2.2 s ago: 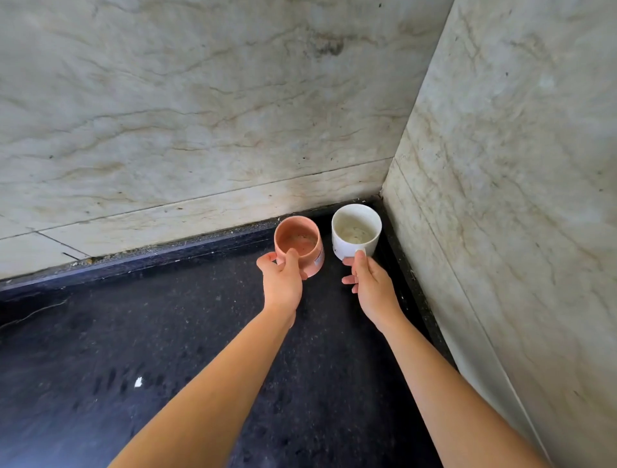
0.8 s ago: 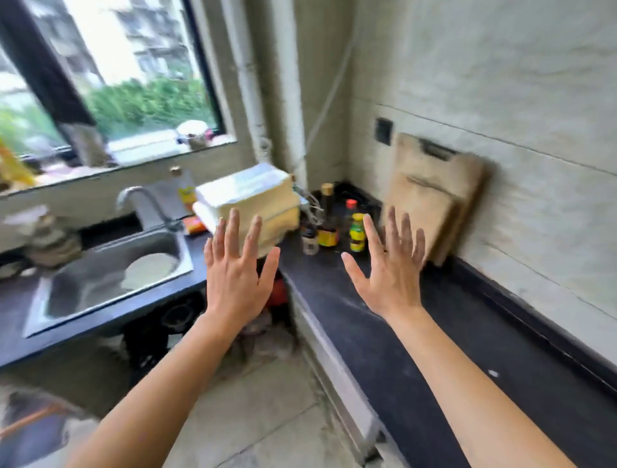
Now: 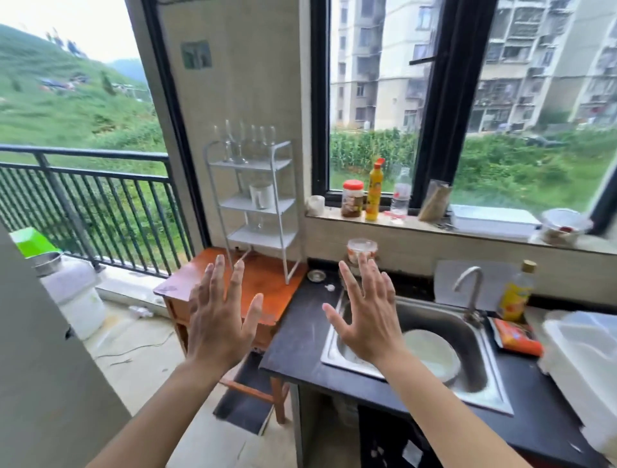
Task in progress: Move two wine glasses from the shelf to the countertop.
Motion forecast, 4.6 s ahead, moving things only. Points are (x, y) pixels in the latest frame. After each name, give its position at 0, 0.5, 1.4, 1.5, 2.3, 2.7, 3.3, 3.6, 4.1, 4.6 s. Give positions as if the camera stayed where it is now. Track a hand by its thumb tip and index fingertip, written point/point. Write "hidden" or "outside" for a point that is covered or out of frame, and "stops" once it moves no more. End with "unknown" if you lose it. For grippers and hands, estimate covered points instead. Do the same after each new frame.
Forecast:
large wine glass: (242, 143) (242, 143) (242, 143) (241, 135) (263, 105) (372, 157) outside hidden hidden hidden
small wine glass: (268, 143) (268, 143) (268, 143) (267, 141) (316, 109) (416, 167) hidden hidden hidden hidden
left hand: (257, 297)/(239, 265) (244, 172)/(226, 152) (247, 133)/(235, 123) (246, 134)/(232, 125) (272, 106)/(247, 92) (382, 164)/(370, 135) outside unknown
right hand: (327, 307)/(343, 264) (287, 176)/(304, 150) (256, 134)/(268, 132) (255, 135)/(268, 133) (305, 110)/(329, 86) (409, 168)/(456, 148) unknown

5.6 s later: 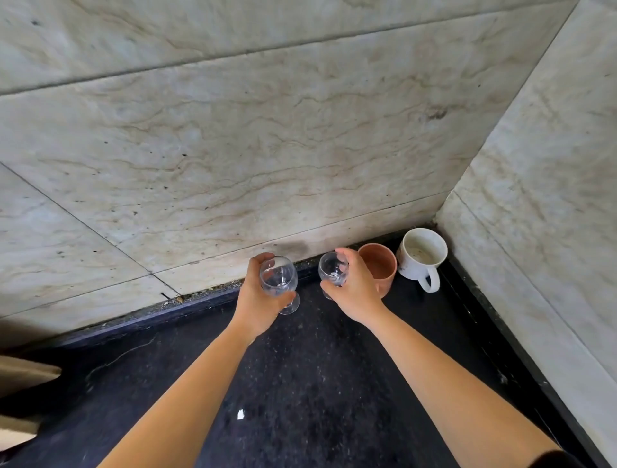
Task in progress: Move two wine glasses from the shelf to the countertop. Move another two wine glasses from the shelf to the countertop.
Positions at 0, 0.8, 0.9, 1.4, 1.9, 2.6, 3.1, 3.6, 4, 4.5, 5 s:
left hand: (294, 295)/(274, 259) (100, 291)/(58, 244) outside unknown
right hand: (321, 283)/(335, 251) (265, 241)/(288, 185) (181, 283)/(206, 215) unknown

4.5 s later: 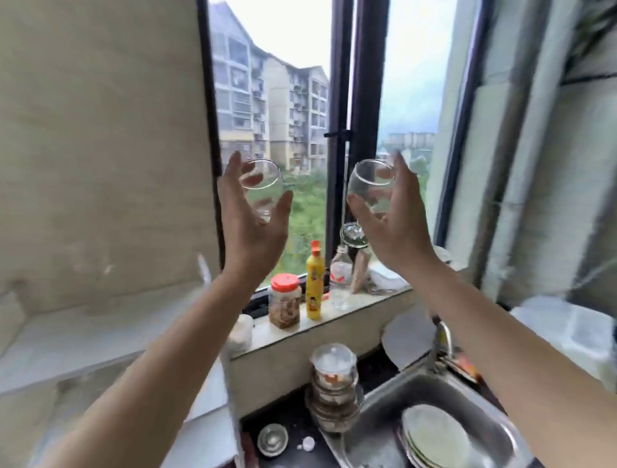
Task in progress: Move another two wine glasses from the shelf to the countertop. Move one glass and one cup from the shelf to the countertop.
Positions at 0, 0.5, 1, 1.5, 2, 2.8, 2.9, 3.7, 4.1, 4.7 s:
clear wine glass: (261, 191) outside outside outside outside outside outside outside outside hidden
clear wine glass: (369, 196) outside hidden hidden hidden outside outside outside outside hidden
left hand: (288, 194)/(239, 155) outside outside outside outside outside outside outside outside outside
right hand: (353, 194)/(396, 150) outside unknown

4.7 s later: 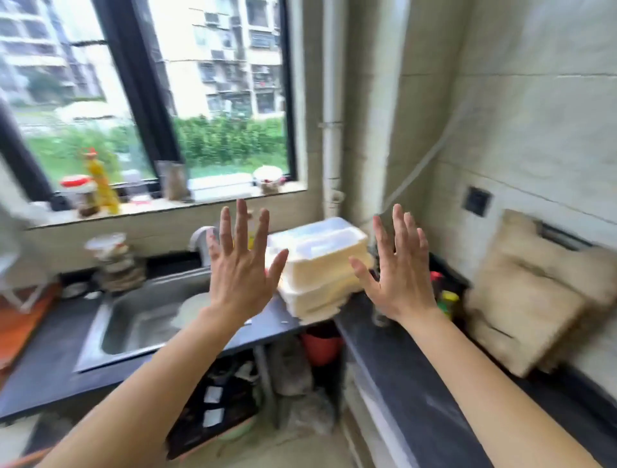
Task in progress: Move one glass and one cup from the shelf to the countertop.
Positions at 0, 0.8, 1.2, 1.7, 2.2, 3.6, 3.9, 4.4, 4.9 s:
left hand: (285, 254)/(265, 216) outside outside outside outside outside outside (33, 430)/(3, 460) outside
right hand: (353, 259)/(375, 217) outside outside outside outside outside outside outside outside

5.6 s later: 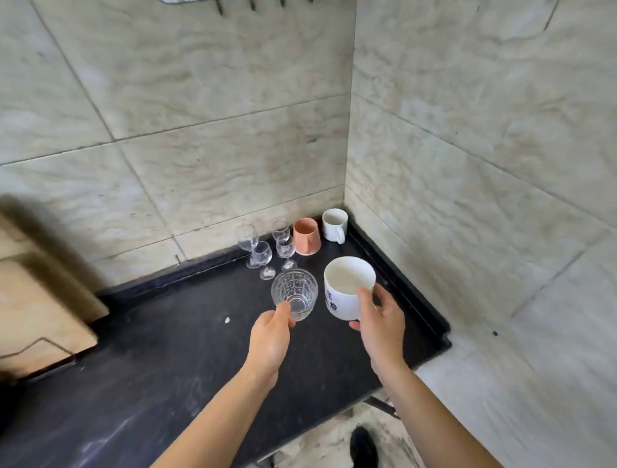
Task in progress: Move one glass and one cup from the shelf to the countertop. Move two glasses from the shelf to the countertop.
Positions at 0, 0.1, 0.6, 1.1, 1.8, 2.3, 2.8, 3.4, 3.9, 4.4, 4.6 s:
patterned glass mug: (294, 293) (310, 268) (325, 244) (327, 234) (321, 225) hidden hidden hidden hidden hidden hidden
large white mug with dark print: (349, 288) (355, 261) (355, 240) (356, 236) (349, 223) hidden hidden hidden hidden hidden hidden
left hand: (285, 304)/(292, 323) (299, 283)/(306, 297) (321, 264)/(328, 270) (324, 246)/(333, 260) (117, 263)/(62, 245) unknown
right hand: (360, 290)/(366, 282) (363, 269)/(367, 266) (363, 250)/(358, 254) (362, 248)/(358, 248) (206, 215)/(209, 186) unknown

